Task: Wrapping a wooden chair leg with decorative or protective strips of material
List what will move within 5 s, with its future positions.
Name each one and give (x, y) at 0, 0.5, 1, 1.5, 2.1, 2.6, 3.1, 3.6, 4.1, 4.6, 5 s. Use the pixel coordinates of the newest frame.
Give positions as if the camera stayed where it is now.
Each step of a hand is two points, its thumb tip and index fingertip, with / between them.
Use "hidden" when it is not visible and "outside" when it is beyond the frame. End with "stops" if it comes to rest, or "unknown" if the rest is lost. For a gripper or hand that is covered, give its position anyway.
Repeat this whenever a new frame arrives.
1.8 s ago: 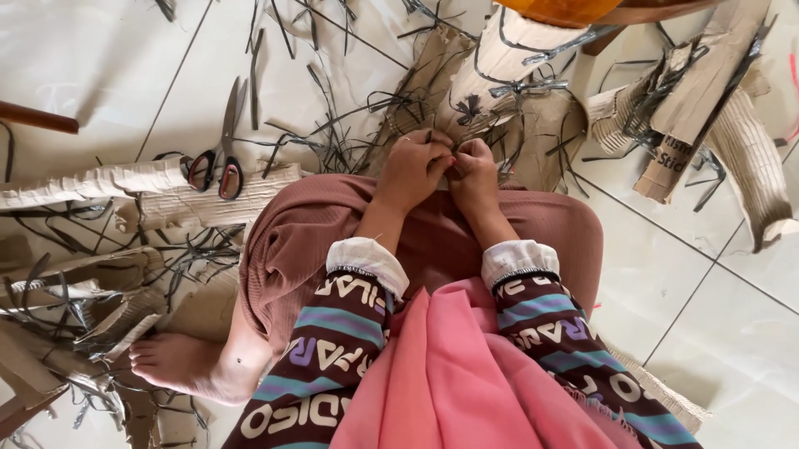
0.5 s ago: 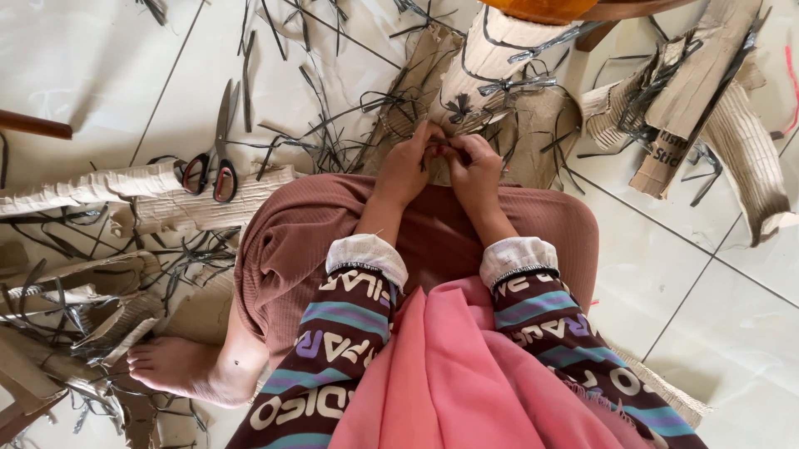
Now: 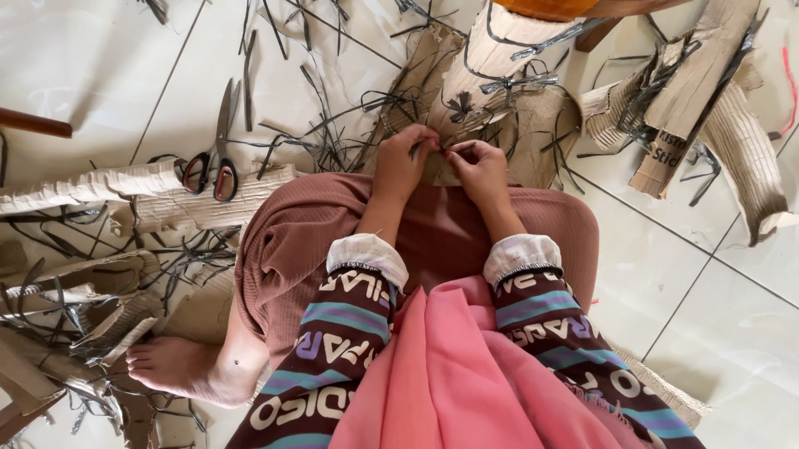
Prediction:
left hand: (437, 141)/(437, 140) (437, 150)/(441, 147) (433, 154)/(442, 145) (430, 154)/(440, 147) (420, 143)/(433, 137) (417, 140)/(426, 151) (420, 147)/(428, 162) (407, 124)/(421, 137) (391, 119)/(405, 136) (441, 140)/(436, 140) (439, 144)/(434, 143)
right hand: (450, 154)/(450, 151) (448, 144)/(445, 132) (445, 140)/(447, 135) (444, 150)/(450, 136) (461, 145)/(465, 129) (454, 144)/(447, 136) (438, 165)/(429, 162) (442, 161)/(444, 154) (460, 141)/(455, 140) (463, 147)/(457, 142) (460, 153)/(455, 148)

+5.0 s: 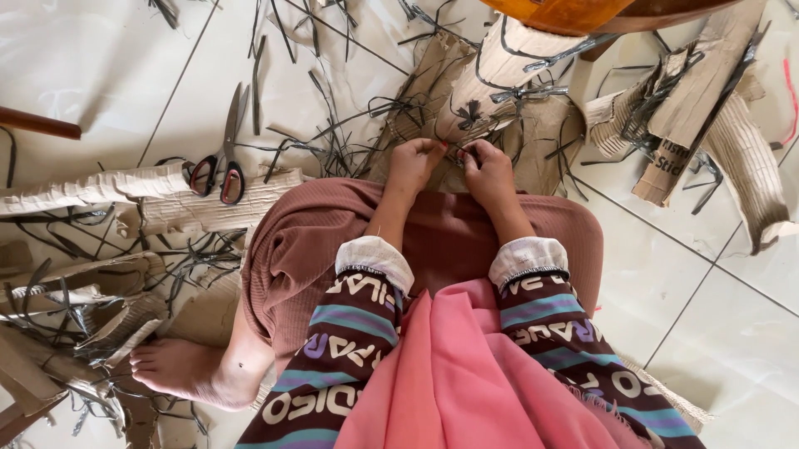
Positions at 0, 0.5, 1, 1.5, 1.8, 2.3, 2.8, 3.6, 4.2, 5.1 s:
right hand: (465, 158)/(460, 153) (455, 162)/(451, 155) (449, 171)/(448, 161) (446, 173)/(446, 162) (444, 176)/(445, 168) (449, 174)/(447, 164) (451, 170)/(447, 161) (451, 174)/(448, 165) (449, 175)/(449, 166) (446, 177)/(455, 176)

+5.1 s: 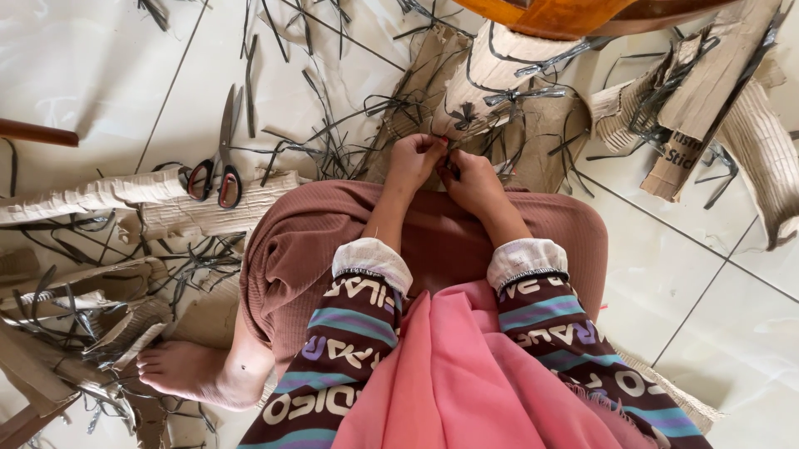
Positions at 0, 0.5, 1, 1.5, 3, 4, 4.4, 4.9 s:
right hand: (442, 173)/(451, 172) (446, 163)/(452, 166) (443, 161)/(446, 163) (438, 179)/(443, 181) (450, 156)/(452, 148) (453, 158)/(450, 149) (455, 154)/(452, 147) (452, 151)/(449, 144)

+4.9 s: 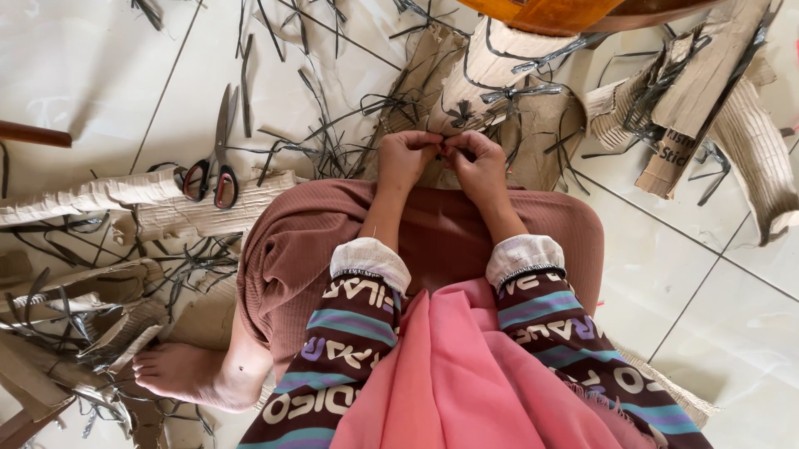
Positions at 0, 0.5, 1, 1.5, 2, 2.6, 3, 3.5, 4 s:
left hand: (437, 147)/(439, 139) (436, 147)/(438, 139) (437, 148)/(439, 139) (439, 151)/(441, 147) (440, 144)/(438, 145) (420, 133)/(420, 126) (432, 185)/(434, 179) (431, 186)/(434, 176) (426, 179)/(430, 175)
right hand: (448, 151)/(444, 143) (449, 151)/(443, 144) (452, 149)/(445, 143) (454, 148)/(445, 144) (458, 147)/(444, 141) (455, 156)/(458, 149) (442, 183)/(440, 177) (436, 189)/(436, 181) (436, 182)/(433, 171)

